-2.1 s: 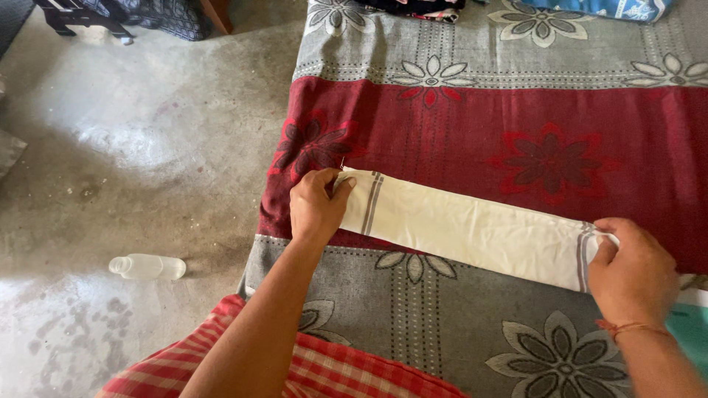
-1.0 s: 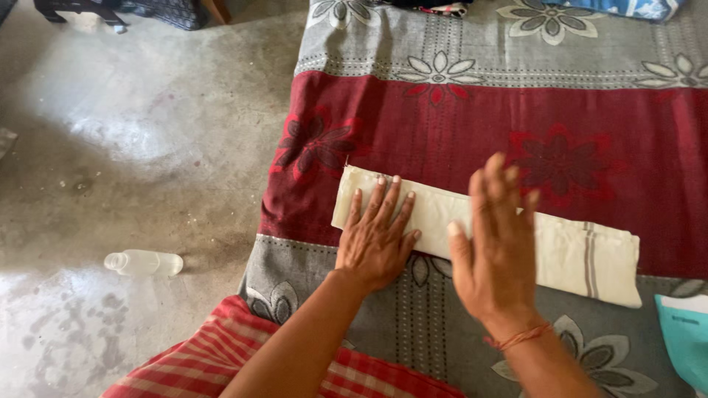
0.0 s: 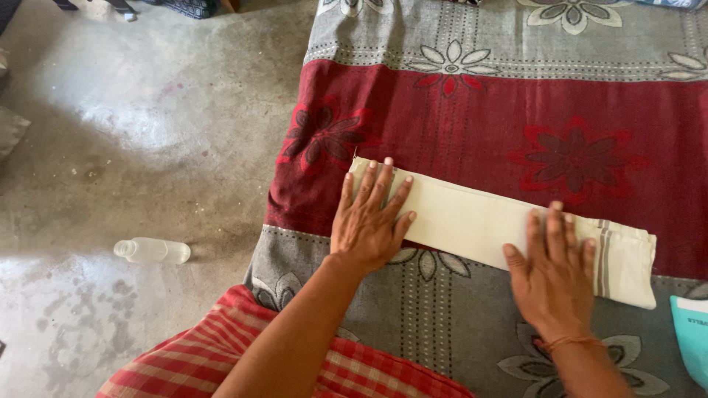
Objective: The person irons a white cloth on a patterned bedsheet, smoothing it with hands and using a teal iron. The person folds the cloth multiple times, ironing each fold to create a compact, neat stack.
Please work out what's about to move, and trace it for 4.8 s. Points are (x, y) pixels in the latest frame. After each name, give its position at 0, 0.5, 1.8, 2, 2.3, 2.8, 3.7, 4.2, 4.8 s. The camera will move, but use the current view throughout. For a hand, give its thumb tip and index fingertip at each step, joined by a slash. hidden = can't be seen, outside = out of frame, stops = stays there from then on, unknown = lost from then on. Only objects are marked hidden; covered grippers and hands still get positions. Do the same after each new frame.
teal iron: (694, 335) (694, 335) (694, 335) (694, 335) (694, 335) (694, 335) (694, 335) outside (690, 320)
left hand: (412, 213)/(409, 176) (407, 208)/(402, 170) (419, 214)/(411, 176) (424, 216)/(414, 177) (474, 267)/(473, 222) (498, 322)/(500, 271) (499, 322)/(495, 265) stops
right hand: (509, 249)/(536, 210) (573, 249)/(611, 222) (574, 255)/(613, 227) (578, 258)/(620, 232) (589, 272)/(627, 243) (583, 350)/(587, 289) (689, 388)/(678, 397) outside outside

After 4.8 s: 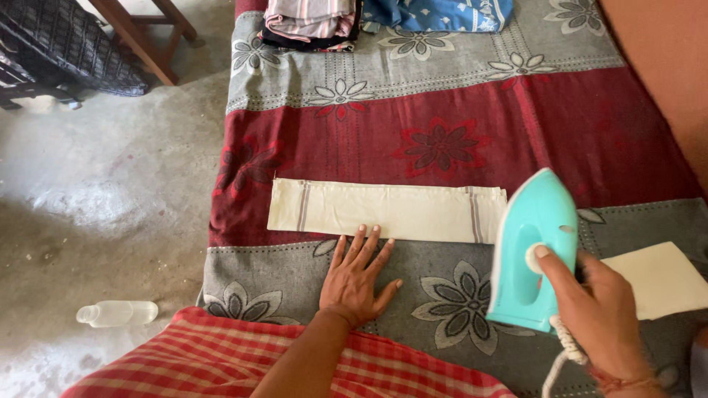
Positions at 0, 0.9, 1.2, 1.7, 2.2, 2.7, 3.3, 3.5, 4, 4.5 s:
teal iron: (533, 250) (443, 227) (424, 229) (404, 224) (420, 230) (493, 237) (524, 237) (503, 240) (407, 236) (331, 231)
left hand: (399, 283)/(391, 240) (398, 277)/(387, 233) (392, 272)/(379, 234) (381, 269)/(374, 232) (384, 265)/(374, 232) (384, 263)/(374, 229) (381, 264)/(369, 230) (385, 262)/(371, 226) (346, 246)/(326, 220) (275, 233)/(259, 217)
right hand: (541, 251)/(540, 268) (448, 206)/(447, 231) (428, 207)/(428, 233) (402, 204)/(410, 232) (415, 213)/(435, 238) (495, 222)/(514, 247) (533, 212)/(537, 245) (513, 217)/(513, 250) (409, 218)/(415, 248) (325, 210)/(336, 238)

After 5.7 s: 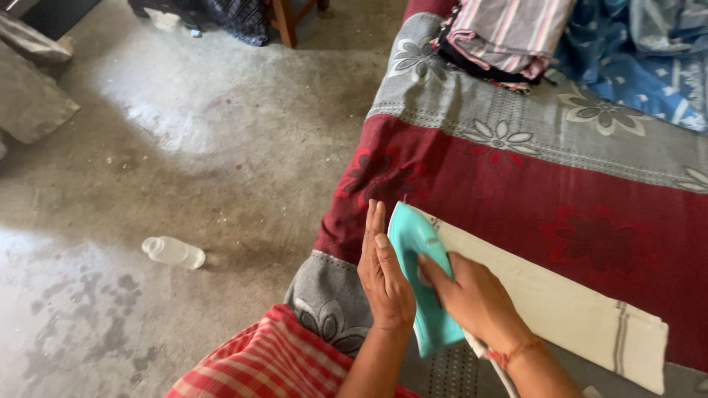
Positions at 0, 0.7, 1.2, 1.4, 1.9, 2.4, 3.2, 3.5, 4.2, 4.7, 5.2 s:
teal iron: (423, 276) (596, 338) (683, 365) (706, 373) outside outside outside outside outside stops
left hand: (381, 236)/(381, 203) (493, 284)/(479, 246) (496, 284)/(483, 245) (497, 285)/(484, 247) (494, 284)/(483, 246) (491, 284)/(480, 246) (490, 285)/(481, 247) (491, 283)/(481, 244) (485, 283)/(476, 246) (434, 264)/(415, 230) (420, 234)/(391, 214)
right hand: (424, 259)/(435, 282) (588, 326)/(605, 358) (678, 349)/(696, 393) (704, 352)/outside outside outside outside outside (577, 364)/(597, 354) (534, 354)/(553, 322) (529, 352)/(548, 322)

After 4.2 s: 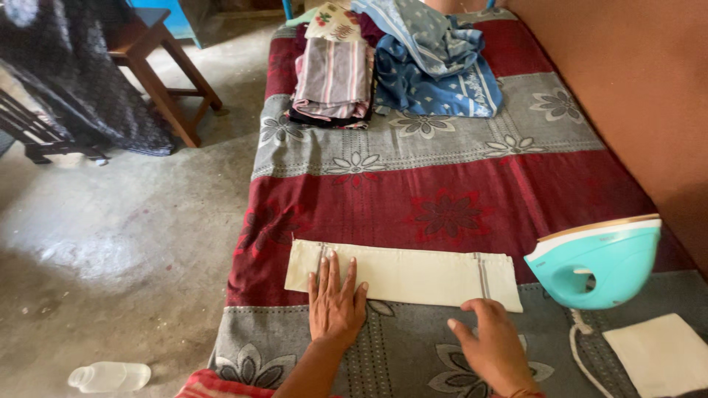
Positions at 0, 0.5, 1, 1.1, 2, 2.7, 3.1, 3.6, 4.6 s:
white cloth with grey stripes: (403, 275) (403, 275) (405, 275) (406, 275) (446, 277) (458, 281) stops
left hand: (363, 285)/(350, 258) (323, 286)/(300, 263) (311, 265)/(285, 257) (314, 261)/(295, 252) (466, 267)/(450, 247) (511, 289)/(508, 268) (531, 305)/(524, 276) (496, 286)/(489, 260) (446, 280)/(432, 252)
right hand: (453, 323)/(468, 310) (422, 329)/(430, 297) (417, 329)/(426, 299) (419, 324)/(428, 300) (535, 270)/(525, 264) (631, 276)/(618, 269) (615, 285)/(605, 277) (590, 285)/(584, 276) (467, 291)/(487, 263)

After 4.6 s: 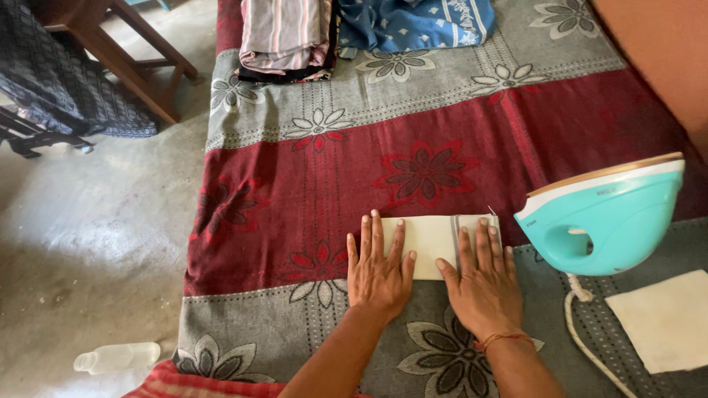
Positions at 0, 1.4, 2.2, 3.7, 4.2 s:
teal iron: (603, 218) (603, 218) (541, 223) (364, 267) (360, 272)
left hand: (412, 252)/(398, 220) (348, 296)/(331, 262) (344, 296)/(331, 265) stops
right hand: (439, 261)/(464, 226) (553, 268)/(589, 300) (552, 235)/(563, 242) (376, 245)/(382, 262) (367, 252)/(373, 265)

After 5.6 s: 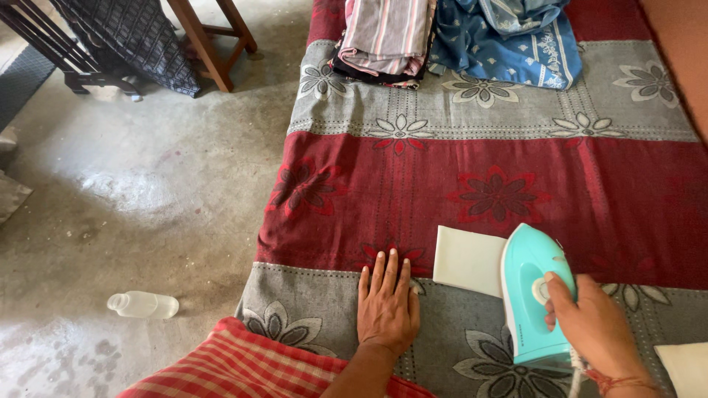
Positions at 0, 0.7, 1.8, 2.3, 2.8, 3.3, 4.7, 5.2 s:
teal iron: (538, 293) (571, 295) (481, 278) (453, 282) (478, 297) (555, 301) (658, 265) (658, 270)
right hand: (551, 276)/(556, 298) (587, 275)/(585, 300) (492, 259)/(492, 280) (455, 262)/(463, 282) (474, 278)/(491, 296) (569, 282)/(576, 306) (591, 292)/(624, 283) (585, 306)/(619, 339)

